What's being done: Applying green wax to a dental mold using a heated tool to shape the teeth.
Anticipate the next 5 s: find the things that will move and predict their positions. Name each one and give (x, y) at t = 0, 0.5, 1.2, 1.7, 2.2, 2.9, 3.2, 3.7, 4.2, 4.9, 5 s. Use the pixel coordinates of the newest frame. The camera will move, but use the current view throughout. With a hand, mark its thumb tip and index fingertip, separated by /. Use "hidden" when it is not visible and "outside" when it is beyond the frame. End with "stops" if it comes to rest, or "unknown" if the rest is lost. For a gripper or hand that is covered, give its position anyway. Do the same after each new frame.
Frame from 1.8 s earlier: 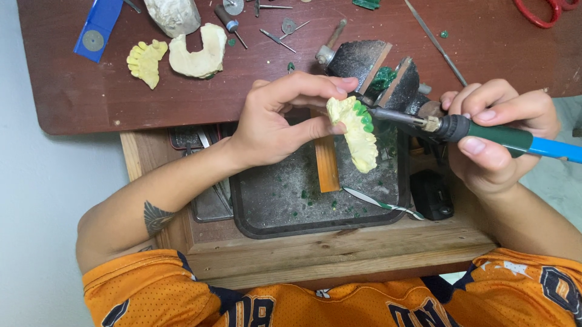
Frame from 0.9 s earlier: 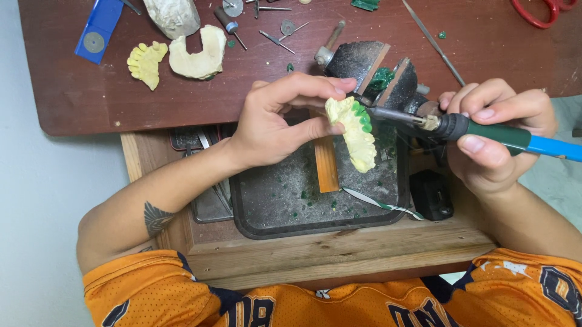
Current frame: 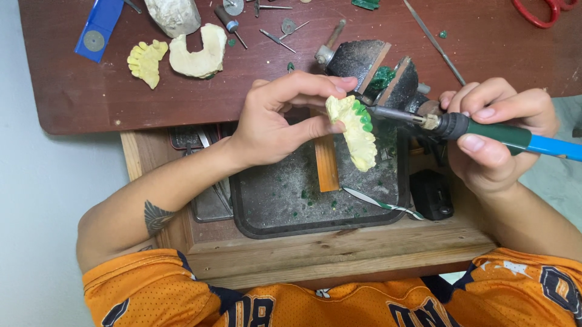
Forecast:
yellow dental mold with green wax: (355, 130) (354, 130) (354, 129) (354, 129) (354, 130) (354, 130) (355, 130) (355, 130) (348, 130) (337, 118) (337, 118)
blue and green soldering iron: (477, 131) (479, 130) (477, 130) (477, 129) (477, 129) (477, 129) (478, 130) (481, 128) (499, 119) (506, 111) (505, 112)
left hand: (336, 128)/(339, 97) (335, 128)/(340, 96) (336, 127)/(338, 96) (336, 127)/(338, 96) (336, 127)/(338, 96) (337, 128)/(341, 95) (336, 128)/(339, 96) (335, 128)/(340, 96) (335, 125)/(341, 90) (328, 108)/(342, 79) (327, 108)/(342, 78)
right hand: (463, 138)/(494, 116) (467, 137)/(495, 115) (464, 138)/(494, 115) (465, 137)/(492, 116) (462, 137)/(492, 116) (464, 136)/(491, 114) (465, 137)/(493, 116) (469, 134)/(495, 116) (499, 122)/(513, 99) (505, 119)/(513, 91) (499, 120)/(511, 88)

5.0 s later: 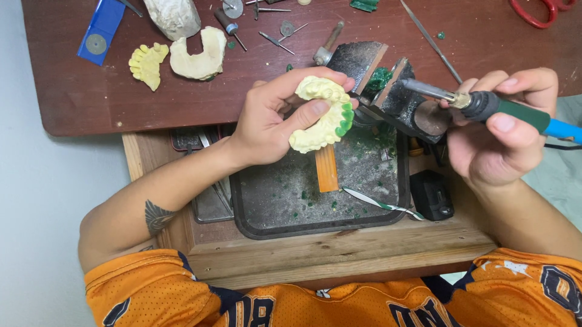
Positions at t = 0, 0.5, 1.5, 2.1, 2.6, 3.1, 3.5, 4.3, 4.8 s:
yellow dental mold with green wax: (336, 117) (338, 124) (352, 135) stops
blue and green soldering iron: (503, 111) (502, 114) (495, 110) (497, 110) (489, 124) (468, 136) stops
left hand: (325, 108)/(340, 77) (328, 118)/(338, 85) (335, 138)/(335, 107) stops
right hand: (497, 118)/(509, 87) (496, 123)/(512, 96) (494, 113)/(510, 92) (496, 112)/(512, 93) (479, 131)/(503, 104) (456, 144)/(484, 120) (453, 145)/(482, 121) stops

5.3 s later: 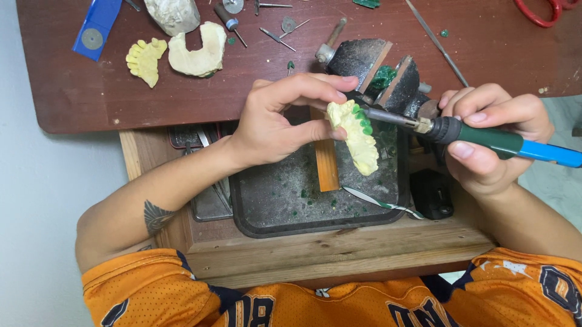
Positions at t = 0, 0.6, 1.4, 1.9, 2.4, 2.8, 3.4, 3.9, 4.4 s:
blue and green soldering iron: (469, 136) (504, 113) (498, 111) (492, 123) (471, 135) stops
right hand: (454, 145)/(484, 123) (500, 117)/(519, 97) (499, 111)/(515, 95) (483, 127)/(507, 105) (457, 144)/(484, 121) (457, 144)/(485, 121) (462, 143)/(490, 118) (453, 145)/(485, 122) (456, 146)/(488, 123)

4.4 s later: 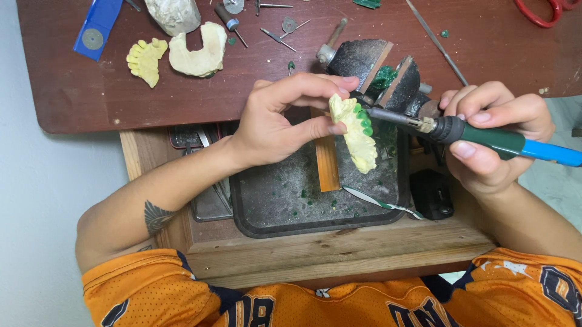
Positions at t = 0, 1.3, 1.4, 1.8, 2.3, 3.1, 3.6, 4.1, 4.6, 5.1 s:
blue and green soldering iron: (472, 135) (476, 131) (487, 126) (509, 112) (500, 109) (498, 111) (481, 132) (467, 136) stops
left hand: (338, 128)/(341, 97) (338, 127)/(341, 98) (337, 128)/(342, 96) (340, 129)/(344, 102) (340, 133)/(344, 103) (336, 128)/(346, 101) (339, 135)/(343, 104) (341, 140)/(337, 110) stops
right hand: (457, 145)/(488, 122) (461, 142)/(492, 118) (473, 136)/(501, 111) (509, 113)/(524, 94) (499, 110)/(519, 92) (498, 112)/(516, 95) (468, 140)/(498, 118) (454, 143)/(483, 122) (451, 145)/(482, 123) (454, 141)/(483, 120)

